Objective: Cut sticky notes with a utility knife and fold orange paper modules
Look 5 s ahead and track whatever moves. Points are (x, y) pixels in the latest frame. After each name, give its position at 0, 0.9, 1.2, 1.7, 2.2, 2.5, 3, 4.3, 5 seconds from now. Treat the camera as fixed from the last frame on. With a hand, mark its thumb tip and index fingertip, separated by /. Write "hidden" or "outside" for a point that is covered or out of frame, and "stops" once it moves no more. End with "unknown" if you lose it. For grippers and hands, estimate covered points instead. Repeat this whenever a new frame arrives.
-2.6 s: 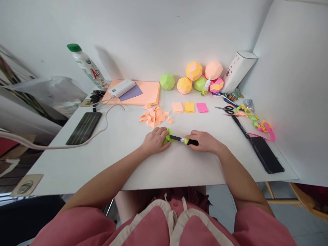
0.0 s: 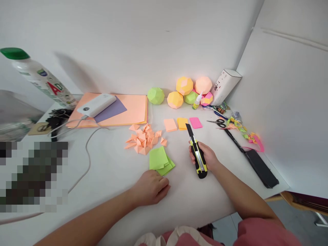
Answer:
right hand: (198, 142)/(190, 144) (195, 143)/(189, 143) (194, 143)/(189, 144) (194, 144)/(189, 145) (194, 144)/(189, 145) (194, 143)/(190, 146) (195, 143)/(190, 147) (193, 146)/(189, 148) (192, 149)/(188, 145)

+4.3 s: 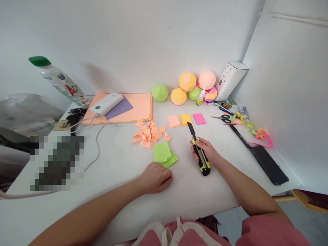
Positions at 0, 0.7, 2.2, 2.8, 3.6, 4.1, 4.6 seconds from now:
right hand: (196, 141)/(192, 143) (195, 144)/(191, 140) (192, 147)/(188, 139) (193, 151)/(188, 140) stops

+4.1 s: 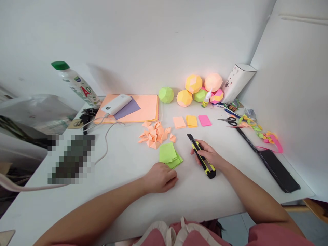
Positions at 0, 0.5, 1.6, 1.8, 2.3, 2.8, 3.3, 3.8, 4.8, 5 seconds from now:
black and yellow utility knife: (203, 159) (204, 159) (204, 159) (203, 159) (184, 175) (182, 179) (183, 173) (182, 181) (182, 180) (183, 176)
left hand: (175, 178)/(171, 180) (175, 178)/(171, 180) (175, 178)/(171, 181) (175, 177)/(171, 179) (199, 204)/(196, 192) (195, 196)/(189, 198) (196, 199)/(185, 201) (196, 196)/(189, 206) (197, 196)/(189, 204) (193, 187)/(192, 199)
right hand: (198, 152)/(193, 142) (198, 152)/(193, 142) (198, 153)/(192, 143) (198, 152)/(193, 142) (182, 173)/(179, 165) (180, 173)/(175, 169) (181, 174)/(175, 180) (180, 178)/(175, 180) (180, 175)/(176, 176) (182, 170)/(177, 172)

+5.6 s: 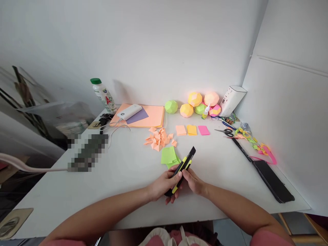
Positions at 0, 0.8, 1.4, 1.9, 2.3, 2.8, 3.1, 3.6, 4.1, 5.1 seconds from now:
black and yellow utility knife: (179, 174) (177, 175) (177, 174) (177, 173) (177, 174) (213, 144) (224, 144) (228, 151) stops
stack of green sticky notes: (169, 156) (169, 156) (169, 156) (169, 156) (169, 156) (169, 156) (169, 156) (169, 156) (179, 160) (190, 166)
left hand: (183, 170)/(181, 186) (181, 168)/(179, 190) (177, 179)/(178, 183) (176, 183)/(179, 184) (178, 182)/(179, 185) (182, 182)/(182, 180) (181, 180)/(182, 181) (181, 183)/(175, 190) (181, 181)/(180, 187) (180, 176)/(179, 177)
right hand: (183, 170)/(172, 171) (181, 174)/(169, 172) (179, 170)/(170, 171) (179, 169)/(170, 171) (178, 169)/(171, 171) (211, 138)/(209, 138) (222, 144)/(228, 145) (174, 173)/(170, 164) (178, 163)/(183, 154) (195, 171)/(192, 165)

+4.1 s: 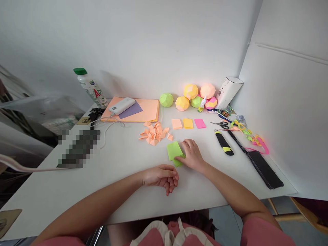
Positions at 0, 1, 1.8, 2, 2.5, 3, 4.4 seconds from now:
stack of green sticky notes: (175, 153) (187, 159) (175, 154) (174, 157) (173, 158) (172, 159) (174, 161)
left hand: (178, 174)/(176, 180) (176, 169)/(175, 170) (170, 159)/(169, 155) (172, 163)/(172, 152) (168, 164)/(174, 155) (167, 162)/(175, 155) (170, 156)/(168, 159)
right hand: (175, 157)/(179, 147) (191, 163)/(189, 158) (181, 158)/(179, 146) (179, 159)/(175, 149) (179, 159)/(171, 149) (179, 160)/(169, 158) (177, 164)/(172, 157)

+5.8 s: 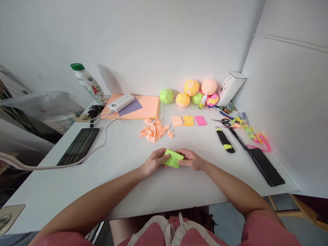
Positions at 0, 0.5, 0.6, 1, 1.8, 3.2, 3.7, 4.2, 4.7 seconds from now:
left hand: (170, 155)/(169, 159) (171, 154)/(170, 157) (171, 153)/(170, 156) (171, 153)/(170, 155) (172, 154)/(170, 156) (177, 174)/(179, 154) (177, 167)/(175, 150) (177, 167)/(177, 155) (177, 167)/(176, 161)
right hand: (178, 162)/(172, 156) (178, 161)/(173, 155) (178, 160)/(173, 156) (179, 158)/(178, 160) (179, 158)/(177, 162) (179, 160)/(179, 163) stops

